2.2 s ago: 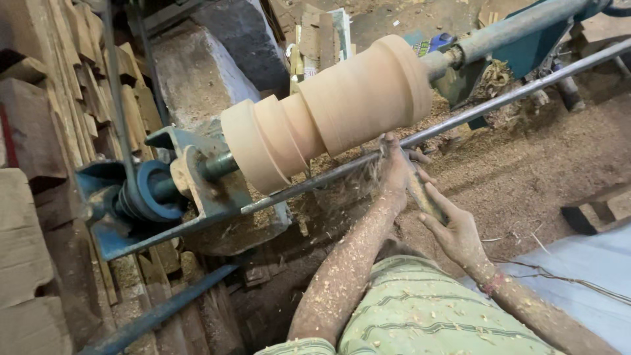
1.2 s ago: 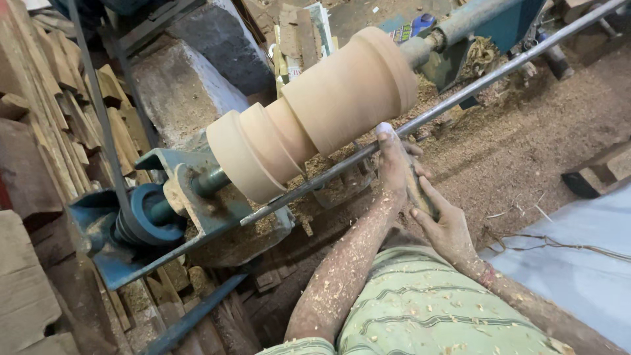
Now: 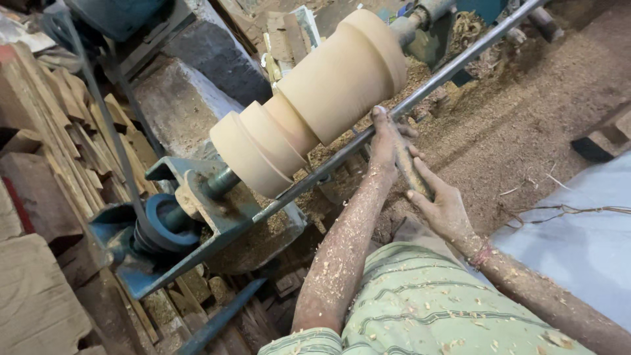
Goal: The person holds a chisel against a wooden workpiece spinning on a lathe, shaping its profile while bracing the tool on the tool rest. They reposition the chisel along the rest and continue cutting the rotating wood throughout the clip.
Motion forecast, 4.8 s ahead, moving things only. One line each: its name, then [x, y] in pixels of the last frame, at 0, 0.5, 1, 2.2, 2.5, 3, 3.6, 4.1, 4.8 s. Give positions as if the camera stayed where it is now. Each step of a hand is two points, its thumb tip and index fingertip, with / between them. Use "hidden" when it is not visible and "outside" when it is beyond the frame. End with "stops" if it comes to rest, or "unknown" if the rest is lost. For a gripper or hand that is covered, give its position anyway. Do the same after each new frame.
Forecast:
wooden-handled metal chisel: [404, 158] [391, 169] [390, 169] [384, 176] [381, 177] [383, 177] [377, 176] [475, 218] [475, 215]
left hand: [372, 112]/[405, 126] [357, 123]/[388, 136] [351, 126]/[388, 139] [347, 133]/[382, 145] [342, 138]/[380, 152] [338, 142]/[377, 150] [331, 155]/[374, 156] [325, 306]/[331, 326] [324, 275]/[327, 281]
right hand: [409, 194]/[419, 159] [399, 203]/[406, 167] [403, 204]/[405, 169] [396, 210]/[401, 176] [395, 212]/[397, 176] [399, 208]/[396, 172] [405, 207]/[396, 170] [499, 246]/[495, 216] [518, 254]/[512, 235]

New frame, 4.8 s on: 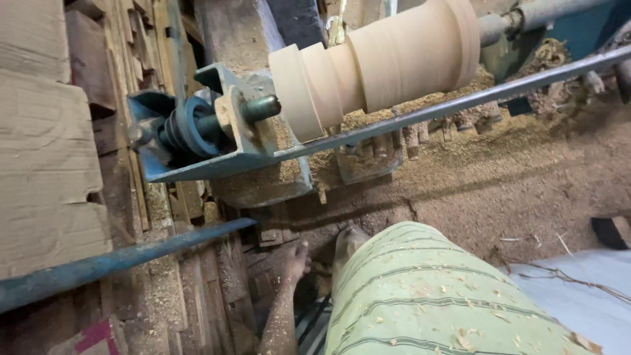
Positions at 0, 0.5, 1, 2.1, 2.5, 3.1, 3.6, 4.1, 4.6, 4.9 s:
wooden-handled metal chisel: [469, 241] [469, 240] [478, 253] [467, 225] [441, 192] [409, 162] [407, 160] [408, 156] [417, 159] [418, 162]
left hand: [307, 239]/[308, 246] [313, 246]/[315, 256] [311, 252]/[309, 265] [304, 243]/[304, 248] [397, 177]/[415, 185] [383, 112]/[416, 137] [371, 115]/[406, 132] [365, 116]/[406, 131] [385, 109]/[422, 130] [390, 109]/[420, 132]
right hand: [493, 291]/[495, 274] [503, 286]/[506, 267] [498, 290]/[504, 271] [471, 257]/[484, 231] [445, 234]/[460, 199] [408, 197]/[423, 166] [414, 194]/[423, 162] [421, 189]/[425, 154] [422, 192]/[433, 161] [420, 195]/[432, 165]

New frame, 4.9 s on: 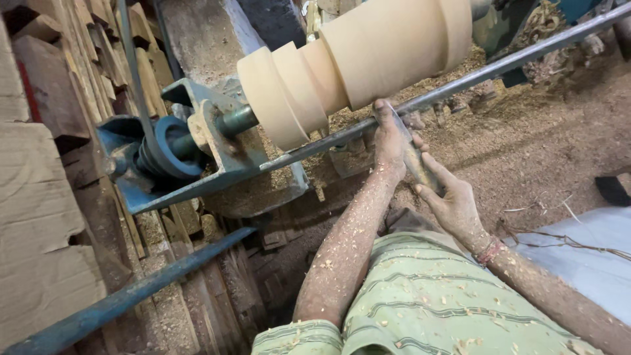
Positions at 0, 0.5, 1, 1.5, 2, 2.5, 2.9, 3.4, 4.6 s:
wooden-handled metal chisel: [412, 156] [416, 157] [422, 153] [400, 158] [402, 156] [400, 161] [397, 160] [400, 157] [410, 161]
left hand: [376, 104]/[411, 123] [385, 100]/[420, 123] [396, 93]/[428, 114] [363, 109]/[397, 124] [358, 111]/[394, 117] [357, 113]/[391, 120] [358, 112]/[396, 124] [354, 113]/[391, 119] [387, 100]/[417, 123]
right hand: [419, 190]/[428, 156] [417, 189]/[430, 157] [421, 188]/[435, 155] [407, 192]/[416, 157] [413, 190]/[416, 153] [408, 193]/[414, 156] [407, 193]/[412, 160] [413, 191]/[416, 153] [408, 195]/[423, 163]

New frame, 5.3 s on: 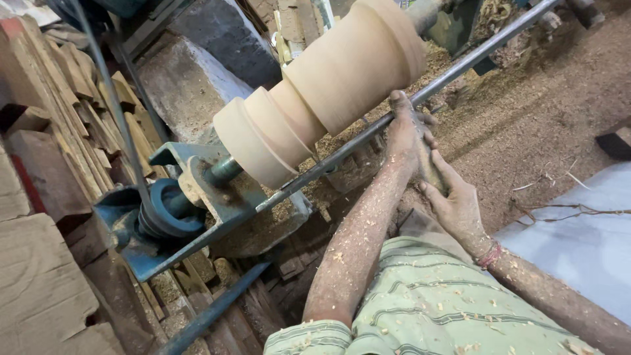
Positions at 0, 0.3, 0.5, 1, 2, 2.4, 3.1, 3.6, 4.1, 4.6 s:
wooden-handled metal chisel: [423, 153] [406, 165] [397, 168] [390, 170] [392, 173] [395, 164] [399, 164] [410, 160] [429, 148] [435, 143]
left hand: [390, 97]/[428, 122] [362, 116]/[400, 126] [352, 124]/[392, 130] [341, 132]/[374, 132] [348, 137]/[387, 143] [343, 135]/[380, 131] [348, 130]/[387, 129] [361, 124]/[403, 126] [377, 111]/[412, 111] [385, 107]/[427, 112]
right hand: [422, 187]/[437, 152] [415, 199]/[422, 162] [410, 201]/[413, 165] [408, 201]/[404, 165] [405, 205]/[406, 170] [414, 195]/[409, 158] [417, 193]/[413, 157] [424, 191]/[423, 154] [444, 178]/[443, 142] [451, 172]/[449, 137]

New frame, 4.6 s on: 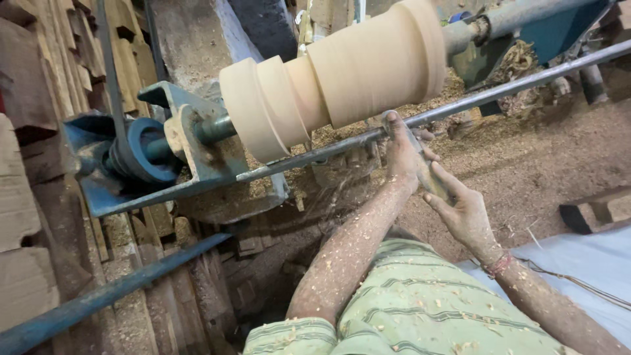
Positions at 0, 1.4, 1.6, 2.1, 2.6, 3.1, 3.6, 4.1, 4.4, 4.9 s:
wooden-handled metal chisel: [422, 168] [426, 167] [417, 172] [418, 172] [421, 172] [422, 173] [424, 168] [430, 173] [433, 181] [424, 153]
left hand: [388, 118]/[424, 136] [404, 112]/[437, 140] [390, 125]/[430, 146] [397, 114]/[429, 143] [404, 112]/[433, 145] [414, 110]/[438, 148] [424, 101]/[442, 140] [424, 123]/[443, 149] [430, 143]/[444, 162] [418, 96]/[438, 126]
right hand: [428, 199]/[436, 166] [426, 201]/[440, 171] [426, 211]/[437, 176] [418, 207]/[433, 176] [415, 207]/[434, 176] [412, 207]/[433, 178] [408, 200]/[436, 173] [427, 213]/[449, 181] [436, 222]/[452, 189] [411, 188]/[434, 157]

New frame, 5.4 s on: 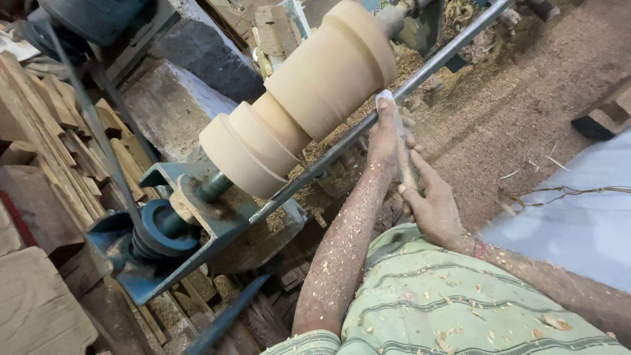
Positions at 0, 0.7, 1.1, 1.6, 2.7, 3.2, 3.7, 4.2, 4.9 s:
wooden-handled metal chisel: [403, 152] [408, 154] [408, 154] [408, 151] [410, 149] [414, 145] [402, 156] [395, 160] [420, 154]
left hand: [380, 102]/[409, 123] [385, 106]/[413, 126] [385, 105]/[413, 125] [385, 102]/[413, 121] [383, 101]/[415, 118] [378, 96]/[410, 109] [360, 108]/[397, 120] [350, 118]/[386, 128] [366, 107]/[408, 117]
right hand: [402, 191]/[415, 153] [408, 193]/[419, 155] [407, 195]/[419, 156] [407, 188]/[418, 151] [412, 183]/[423, 147] [421, 178]/[429, 144] [414, 187]/[418, 154] [411, 192]/[410, 156] [432, 181]/[431, 146]

